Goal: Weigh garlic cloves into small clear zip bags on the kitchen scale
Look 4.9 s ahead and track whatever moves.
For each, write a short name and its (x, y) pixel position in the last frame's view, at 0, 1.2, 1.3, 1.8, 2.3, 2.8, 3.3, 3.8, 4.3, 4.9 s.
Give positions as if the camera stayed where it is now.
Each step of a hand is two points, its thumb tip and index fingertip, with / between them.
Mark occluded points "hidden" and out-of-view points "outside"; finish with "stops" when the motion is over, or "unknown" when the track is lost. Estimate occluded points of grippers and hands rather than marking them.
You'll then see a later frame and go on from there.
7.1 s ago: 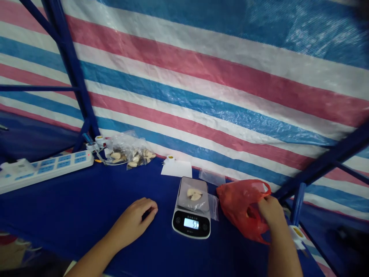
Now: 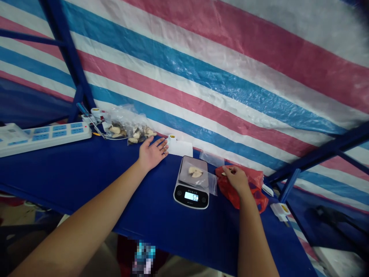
clear zip bag with garlic: (199, 177) (199, 177) (199, 177) (197, 178) (195, 175) (192, 174) (192, 173) (195, 167) (200, 169) (200, 169)
pale garlic pieces: (224, 172) (221, 181) (219, 180) (206, 179) (196, 174) (196, 175) (196, 176) (197, 170) (202, 170) (203, 169)
left hand: (154, 137)/(163, 139) (185, 164)/(185, 162) (188, 169)/(189, 163) (200, 191)/(204, 167) (200, 190)/(205, 165) (190, 165)/(191, 154) (172, 146)/(170, 145) (172, 147)/(170, 146) (173, 148)/(171, 147) (173, 146)/(166, 153)
right hand: (223, 167)/(227, 174) (219, 183)/(220, 179) (218, 182)/(219, 178) (208, 176)/(210, 177) (207, 167)/(205, 167) (200, 170)/(207, 170) (210, 164)/(213, 165) (211, 164)/(216, 165) (223, 162)/(221, 163) (238, 163)/(244, 175)

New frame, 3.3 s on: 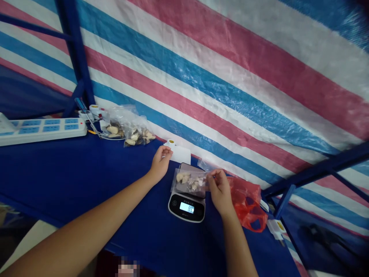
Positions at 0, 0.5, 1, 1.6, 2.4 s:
clear zip bag with garlic: (190, 182) (194, 176) (198, 178) stops
red plastic bag: (247, 202) (247, 202) (247, 202) (247, 202) (236, 200)
pale garlic pieces: (195, 185) (195, 179) (201, 179) stops
left hand: (172, 152)/(169, 150) (171, 153)/(169, 151) (172, 154)/(170, 152) (173, 152)/(164, 159) (172, 154)/(160, 162)
right hand: (210, 174)/(213, 176) (211, 174)/(214, 175) (223, 173)/(220, 173) (237, 175)/(242, 188) (251, 190)/(256, 193)

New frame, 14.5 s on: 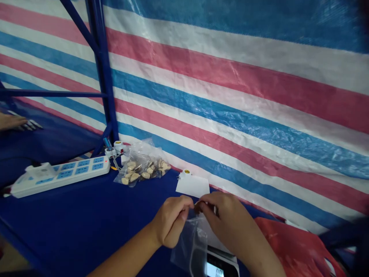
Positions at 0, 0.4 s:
right hand: (204, 203)/(197, 214) (196, 205)/(199, 218)

